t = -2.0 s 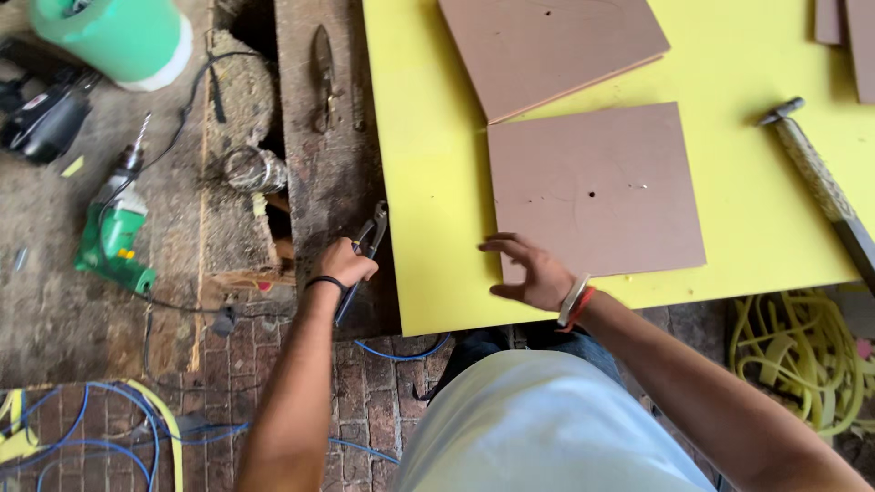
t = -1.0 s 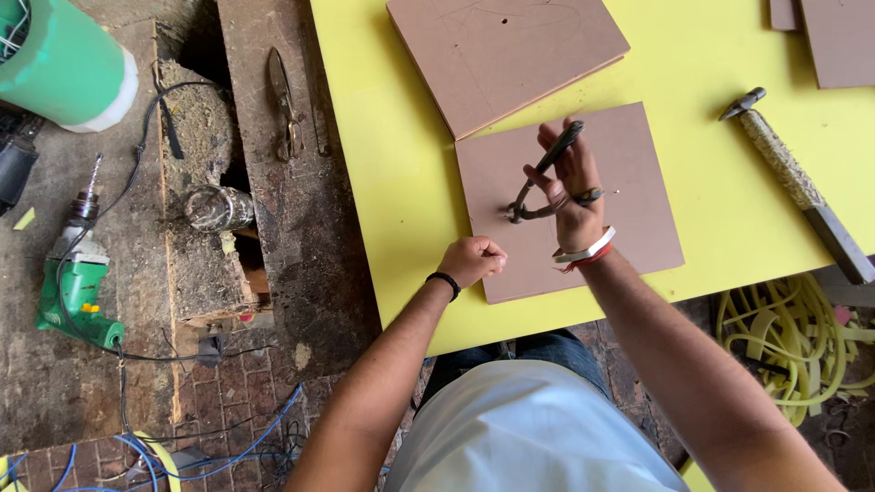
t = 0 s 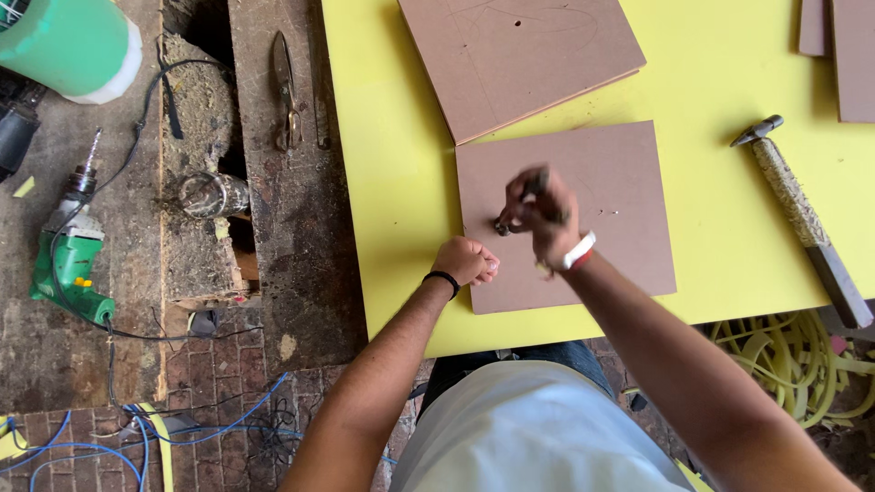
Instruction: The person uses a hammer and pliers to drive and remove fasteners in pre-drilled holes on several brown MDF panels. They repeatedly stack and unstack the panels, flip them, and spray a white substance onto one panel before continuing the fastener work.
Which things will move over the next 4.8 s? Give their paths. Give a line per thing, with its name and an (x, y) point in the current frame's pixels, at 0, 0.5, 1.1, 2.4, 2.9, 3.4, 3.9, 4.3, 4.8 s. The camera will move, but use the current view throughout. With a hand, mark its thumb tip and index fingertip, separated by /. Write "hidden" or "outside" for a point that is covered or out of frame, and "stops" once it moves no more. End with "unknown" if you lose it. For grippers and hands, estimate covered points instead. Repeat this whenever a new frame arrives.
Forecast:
pincer pliers with dark blue handles: (525, 205) (548, 157) (563, 157) (663, 195) (651, 142) (677, 173) (707, 146) (648, 176) (379, 263)
left hand: (491, 264)/(492, 266) (488, 255)/(490, 259) (485, 255)/(490, 257) (553, 263)/(545, 187) (552, 260)/(543, 183) (551, 260)/(543, 184) (549, 253)/(542, 178) (540, 214)/(564, 228) (334, 268)/(345, 271)
right hand: (515, 194)/(519, 174) (573, 97)/(570, 93) (611, 89)/(605, 94) (640, 208)/(669, 165) (680, 89)/(679, 83) (675, 169)/(690, 133) (752, 87)/(744, 90) (745, 115)/(694, 86) (382, 297)/(354, 287)

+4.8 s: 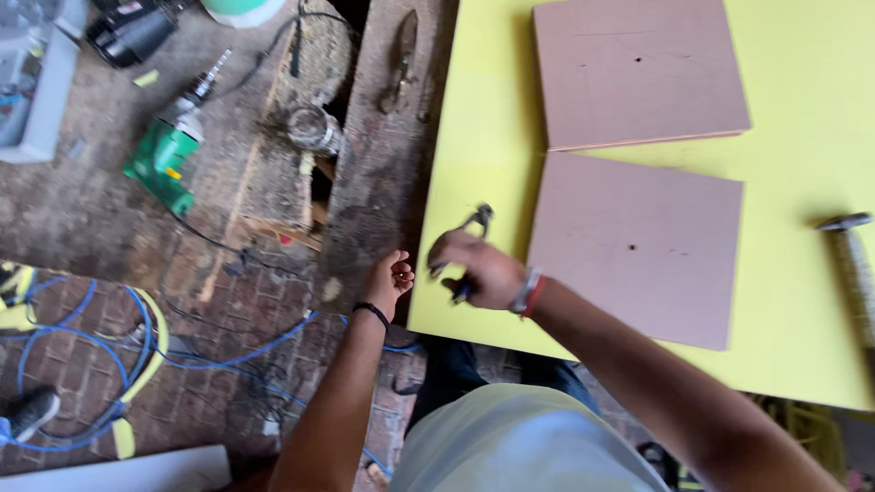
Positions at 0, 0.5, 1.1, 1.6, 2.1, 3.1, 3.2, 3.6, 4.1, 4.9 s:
pincer pliers with dark blue handles: (470, 251) (390, 253) (386, 263) stops
hammer with worn handle: (863, 294) (863, 294) (863, 294) (863, 294) (863, 294) (863, 294) (863, 294) (863, 294) (863, 294) outside
brown MDF panel with center hole: (633, 247) (633, 247) (633, 247) (637, 273) (795, 288) outside outside outside outside outside
left hand: (398, 249)/(406, 255) (356, 329)/(351, 339) (519, 305)/(517, 267) (519, 266)/(508, 264) (623, 267)/(608, 248) outside/(862, 173) outside/(847, 177) outside outside (548, 171)/(513, 151)
right hand: (454, 286)/(436, 267) (402, 313)/(359, 293) (627, 365)/(663, 357) (693, 310)/(698, 323) (872, 365)/(825, 352) outside outside outside outside (817, 352)/(825, 344)

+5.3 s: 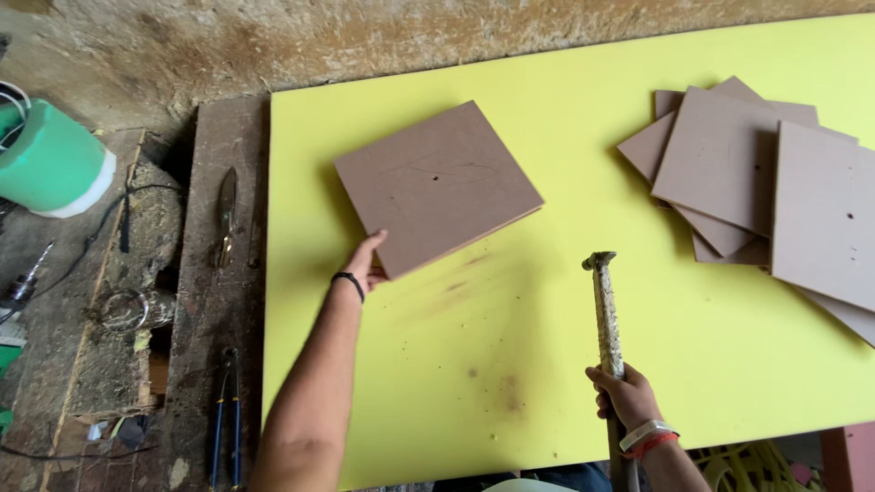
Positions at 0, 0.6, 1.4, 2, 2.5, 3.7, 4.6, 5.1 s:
hammer with worn handle: (612, 366) (625, 364) (665, 381) (629, 451) (643, 440) (625, 442) (649, 401) (664, 347)
stack of brown MDF panels with white label: (437, 182) (459, 178) (513, 268) (534, 288) (535, 286) (533, 281) (534, 285) (530, 278)
left hand: (383, 226)/(384, 243) (441, 232)/(436, 234) (452, 324)/(421, 304) (489, 373)/(474, 312) (489, 371)/(477, 308) (487, 365)/(479, 312) (494, 371)/(454, 321) (463, 329)/(467, 329)
right hand: (589, 371)/(594, 377) (604, 377)/(613, 372) (637, 372)/(626, 386) (625, 419)/(603, 432) (615, 439)/(620, 418) (621, 427)/(602, 449) (632, 405)/(650, 413) (580, 346)/(617, 316)

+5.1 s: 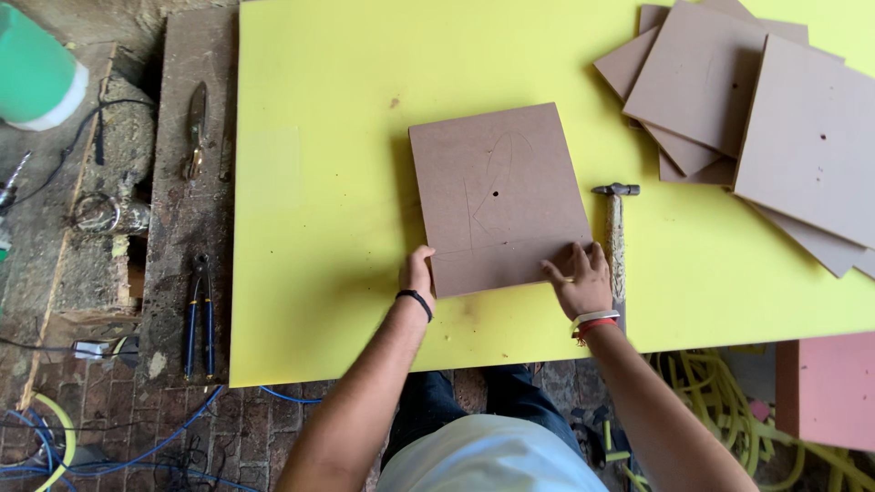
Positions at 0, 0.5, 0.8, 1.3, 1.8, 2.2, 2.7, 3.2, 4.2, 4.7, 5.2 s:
hammer with worn handle: (617, 267) (617, 267) (617, 267) (617, 267) (617, 267) (617, 267) (617, 267) (617, 267) (793, 327) (864, 305) (723, 370)
stack of brown MDF panels with white label: (496, 195) (544, 129) (584, 133) (595, 137) (602, 143) (614, 178) (618, 209) (595, 136) (619, 190) (609, 205) (581, 236)
left hand: (433, 249)/(439, 252) (522, 226)/(520, 176) (542, 270)/(552, 201) (550, 277)/(557, 237) (564, 283)/(577, 244) (539, 261)/(527, 221) (515, 238)/(507, 231) (539, 216)/(523, 180) (596, 260)/(612, 253) (600, 296)/(622, 288) (513, 239)/(500, 212)
right hand: (544, 267)/(584, 241) (536, 258)/(571, 200) (537, 277)/(554, 229) (544, 278)/(564, 249) (556, 282)/(586, 253) (608, 305)/(665, 253) (649, 315)/(663, 288) (541, 276)/(551, 239) (760, 309)/(747, 331) (860, 297)/(817, 299) (688, 360)/(692, 359)

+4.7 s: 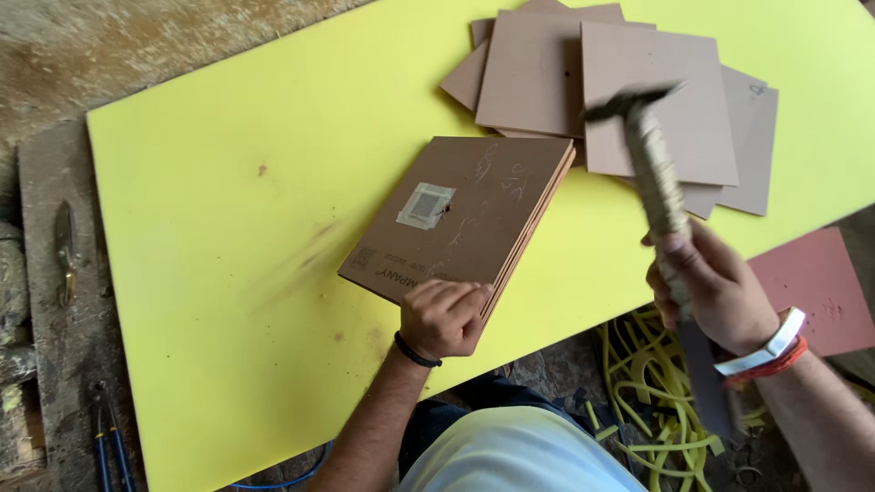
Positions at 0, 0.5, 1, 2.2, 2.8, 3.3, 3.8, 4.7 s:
hammer with worn handle: (674, 246) (612, 331) (579, 404) (543, 290) (610, 451) (613, 483) (618, 481) (606, 476)
stack of brown MDF panels with white label: (454, 215) (469, 241) (486, 261) (436, 297) (449, 304) (446, 299) (452, 300) (450, 293)
left hand: (472, 301)/(488, 288) (407, 263)/(389, 240) (429, 346)/(392, 309) (377, 390)/(371, 380) (431, 408)/(407, 336) (458, 396)/(474, 319) (457, 390)/(474, 304) (448, 372)/(470, 304)
right hand: (671, 239)/(650, 248) (585, 330)/(592, 327) (557, 397)/(566, 393) (520, 293)/(537, 276) (583, 445)/(593, 434) (602, 466)/(594, 472) (603, 472)/(595, 462) (594, 453)/(590, 471)

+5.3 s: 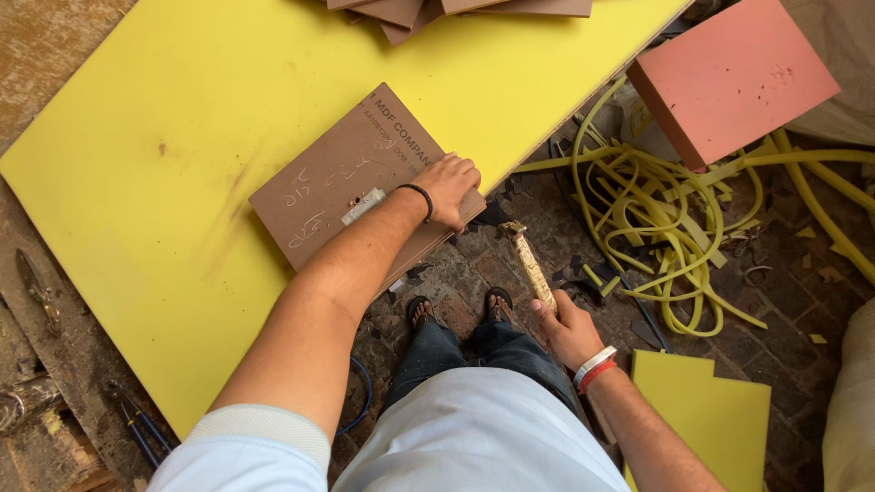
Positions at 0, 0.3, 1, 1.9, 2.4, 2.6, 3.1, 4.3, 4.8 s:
hammer with worn handle: (554, 317) (542, 324) (508, 327) (532, 327) (524, 319) (502, 304) (474, 245) (410, 187) (389, 206)
stack of brown MDF panels with white label: (364, 189) (368, 196) (369, 210) (351, 200) (343, 198) (330, 193) (179, 95) (296, 192) (296, 187)
left hand: (458, 227)/(470, 187) (486, 215)/(470, 195) (482, 182)/(473, 194) (456, 158)/(441, 174) (450, 163)/(437, 180) (444, 155)/(433, 177) outside/(95, 51) (285, 259)/(273, 255) (283, 255)/(270, 253)
right hand: (533, 301)/(544, 319) (526, 315)/(536, 332) (502, 325)/(511, 327) (516, 309)/(518, 323) (511, 311)/(507, 315) (485, 284)/(490, 297) (455, 237)/(457, 247) (386, 172)/(399, 184) (371, 198)/(376, 209)

